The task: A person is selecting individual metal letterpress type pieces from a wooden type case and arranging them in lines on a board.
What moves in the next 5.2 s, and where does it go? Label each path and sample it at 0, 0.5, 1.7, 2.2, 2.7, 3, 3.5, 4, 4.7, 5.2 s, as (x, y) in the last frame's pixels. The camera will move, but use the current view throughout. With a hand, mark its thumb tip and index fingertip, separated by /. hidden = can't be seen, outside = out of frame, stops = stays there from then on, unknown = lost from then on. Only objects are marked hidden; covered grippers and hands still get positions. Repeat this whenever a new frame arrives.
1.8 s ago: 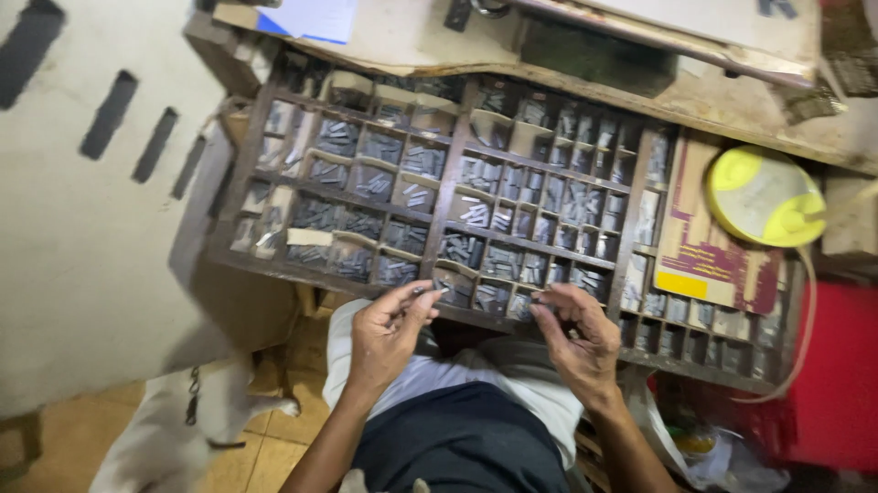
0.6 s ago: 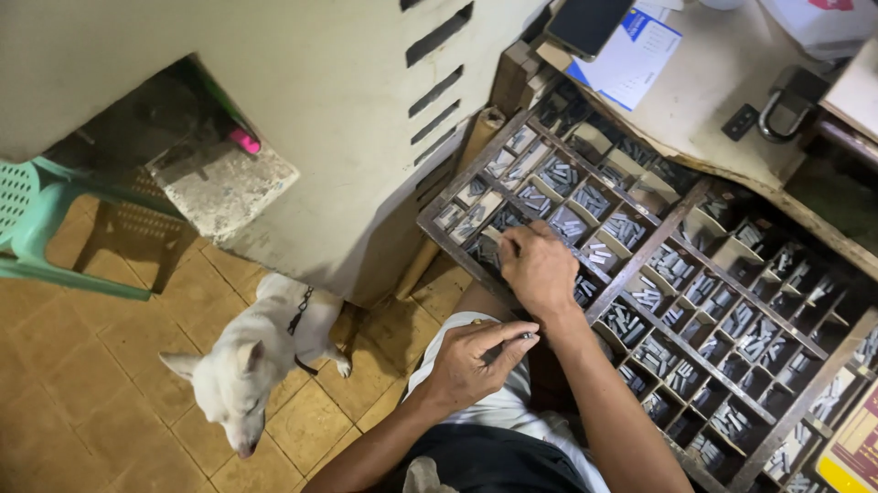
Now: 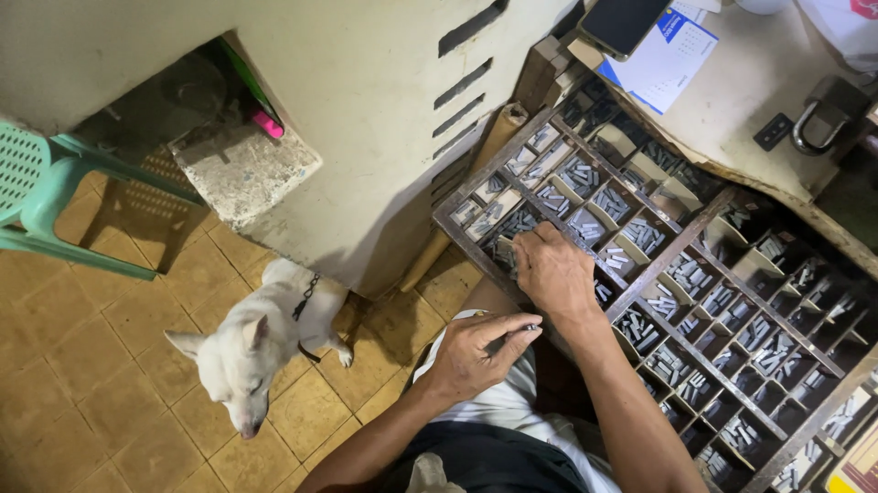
small bunch of metal type pieces: (530, 327) (527, 328) (535, 332) (579, 363) (578, 367) (554, 345) (557, 349) (556, 355) (550, 320) (575, 337)
left hand: (536, 331)/(543, 315) (530, 330)/(540, 316) (536, 337)/(545, 325) (574, 360)/(591, 348) (574, 367)/(594, 354) (557, 356)/(570, 343) (563, 356)/(571, 345) (561, 364)/(568, 351) (551, 330)/(561, 318) (569, 335)/(588, 318)
right hand: (516, 247)/(523, 251) (512, 244)/(521, 248) (596, 325)/(594, 317) (574, 372)/(581, 355) (578, 373)/(585, 361) (671, 386)/(677, 378) (651, 384)/(675, 369) (626, 375)/(671, 352) (618, 175)/(617, 168) (579, 348)/(581, 333)

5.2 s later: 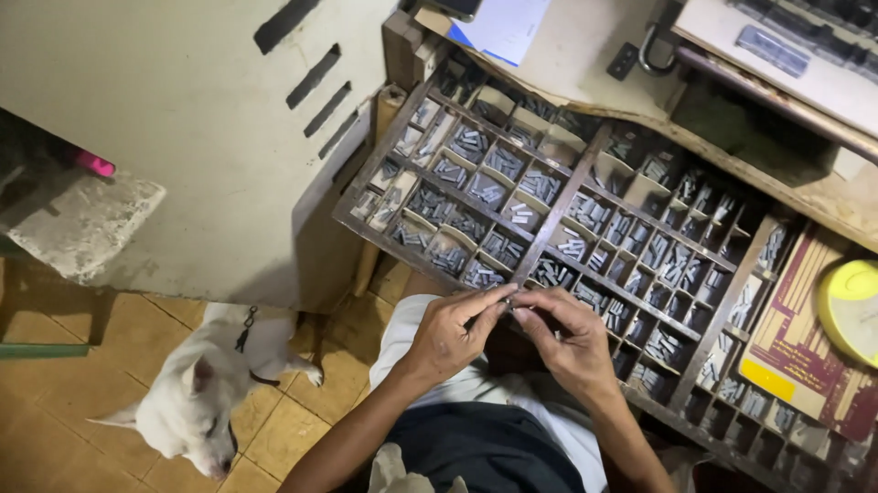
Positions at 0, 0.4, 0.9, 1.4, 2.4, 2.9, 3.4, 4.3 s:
short row of metal type pieces: (792, 60) (792, 60) (792, 60) (792, 60) (777, 61) (794, 73) (626, 227) (555, 308)
left hand: (501, 302)/(515, 281) (505, 309)/(520, 287) (500, 309)/(515, 287) (428, 170)/(428, 156) (424, 159)/(422, 135) (429, 169)/(426, 140) (557, 244)/(581, 200) (541, 307)/(548, 291)
right hand: (514, 312)/(513, 297) (506, 317)/(511, 300) (499, 315)/(507, 297) (531, 305)/(528, 290) (762, 73)/(771, 47) (763, 89)/(760, 77) (626, 237)/(628, 227) (550, 316)/(553, 302)

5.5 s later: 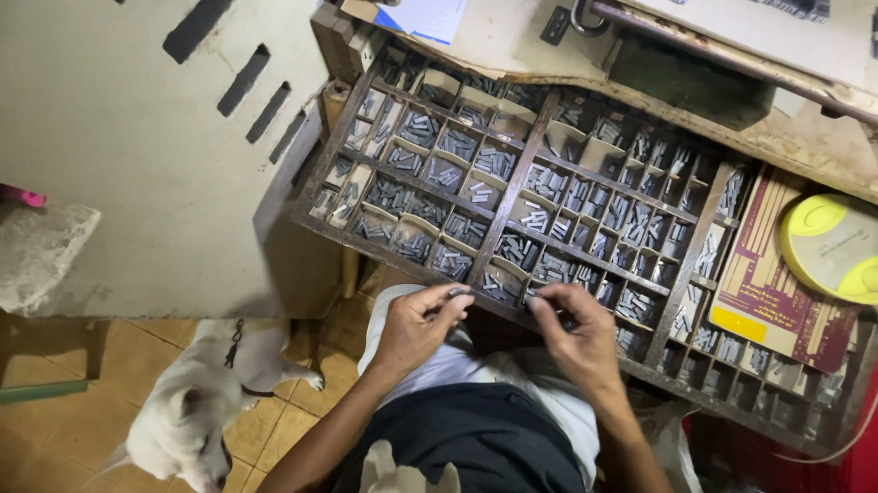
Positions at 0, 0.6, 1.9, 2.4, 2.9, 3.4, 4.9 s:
short row of metal type pieces: (457, 293) (487, 308) (502, 300) (505, 306) (496, 287) (461, 296) hidden
left hand: (468, 302)/(473, 290) (491, 315)/(499, 299) (504, 304)/(516, 290) (504, 307)/(516, 290) (489, 298)/(494, 282) (466, 298)/(473, 287) (469, 323)/(473, 300)
right hand: (533, 305)/(537, 295) (607, 265)/(609, 255) (570, 228)/(582, 221) (505, 315)/(506, 297) (510, 279)/(508, 277) (410, 175)/(411, 167) (476, 259)/(472, 250)

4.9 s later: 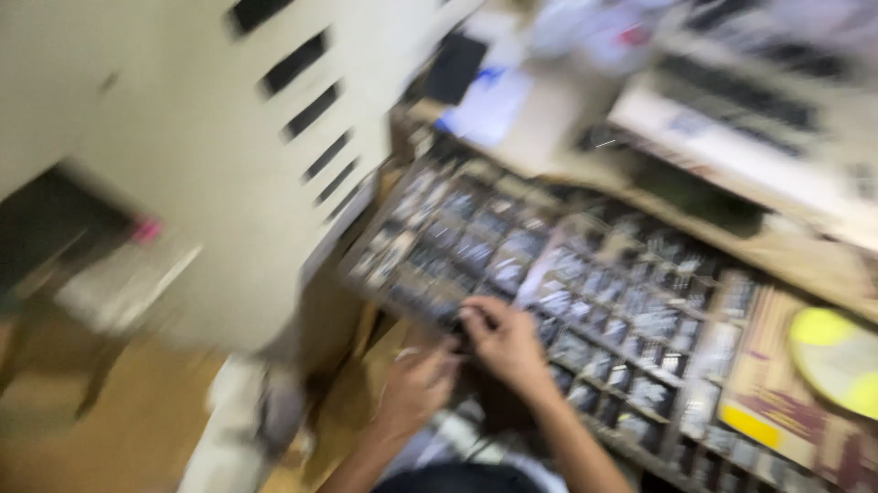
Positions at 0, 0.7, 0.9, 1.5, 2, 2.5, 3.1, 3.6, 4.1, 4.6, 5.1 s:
short row of metal type pieces: (689, 126) (689, 126) (689, 126) (689, 126) (678, 121) (661, 125) (615, 176) (525, 356) (463, 363) (466, 369) (495, 366)
left hand: (457, 372)/(462, 350) (397, 302)/(382, 275) (395, 304)/(381, 275) (394, 304)/(383, 278) (395, 306)/(383, 280) (394, 309)/(382, 281) (481, 289)/(471, 243) (527, 394)/(518, 348) (474, 367)/(478, 360) (472, 377)/(478, 359) (496, 375)/(504, 359)
right hand: (468, 315)/(465, 307) (644, 128)/(658, 141) (638, 124)/(657, 115) (692, 157)/(699, 145) (649, 126)/(663, 141) (665, 126)/(664, 138) (596, 198)/(606, 202) (522, 359)/(519, 346) (688, 186)/(701, 150) (617, 298)/(604, 289) (516, 375)/(541, 350)

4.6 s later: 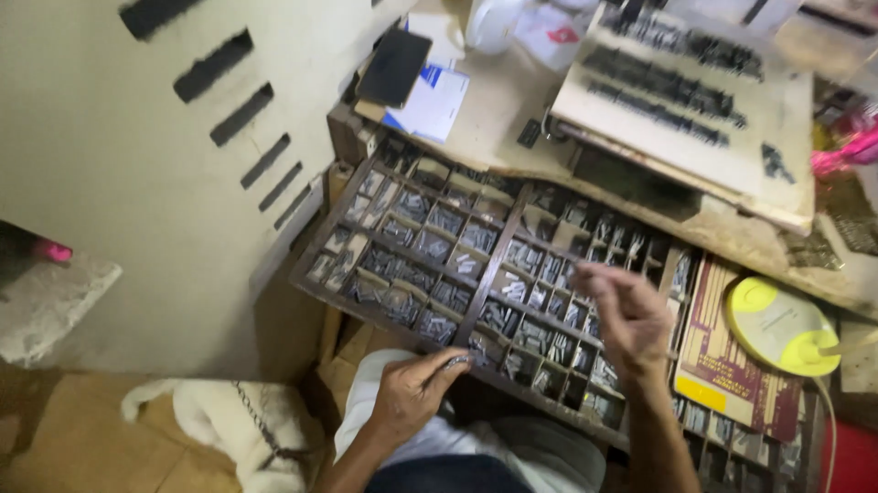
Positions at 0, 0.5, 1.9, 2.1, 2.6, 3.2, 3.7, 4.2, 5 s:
short row of metal type pieces: (458, 360) (485, 359) (404, 365) (408, 359) (437, 366) (420, 384) (405, 384) (418, 360) (471, 368)
left hand: (462, 367)/(466, 348) (486, 363)/(493, 347) (413, 361)/(420, 348) (411, 357)/(418, 344) (431, 366)/(438, 351) (424, 377)/(431, 372) (412, 375)/(423, 371) (426, 363)/(434, 352) (467, 372)/(482, 349)
right hand: (601, 280)/(588, 271) (505, 361)/(528, 335) (407, 310)/(405, 308) (415, 300)/(409, 289) (440, 369)/(439, 352) (476, 341)/(475, 336) (381, 251)/(382, 247) (566, 307)/(566, 296) (490, 372)/(486, 359)

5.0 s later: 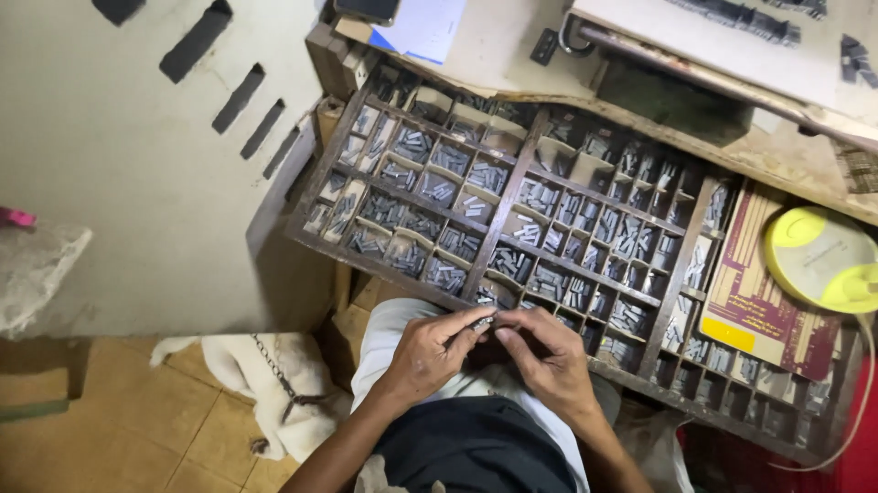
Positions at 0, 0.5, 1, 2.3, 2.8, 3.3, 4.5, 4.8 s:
short row of metal type pieces: (483, 325) (490, 330) (476, 321) (469, 322) (465, 319) (449, 323) (465, 303) (461, 302)
left hand: (478, 329)/(495, 304) (478, 334)/(496, 307) (487, 328)/(498, 314) (483, 327)/(492, 314) (481, 326)/(490, 318) (453, 314)/(470, 309) (460, 308)/(473, 282) (454, 316)/(470, 286)
right hand: (504, 330)/(499, 315) (499, 336)/(497, 316) (551, 321)/(548, 313) (594, 295)/(620, 271) (590, 304)/(616, 283) (465, 194)/(463, 195) (477, 309)/(471, 290) (466, 311)/(462, 297)

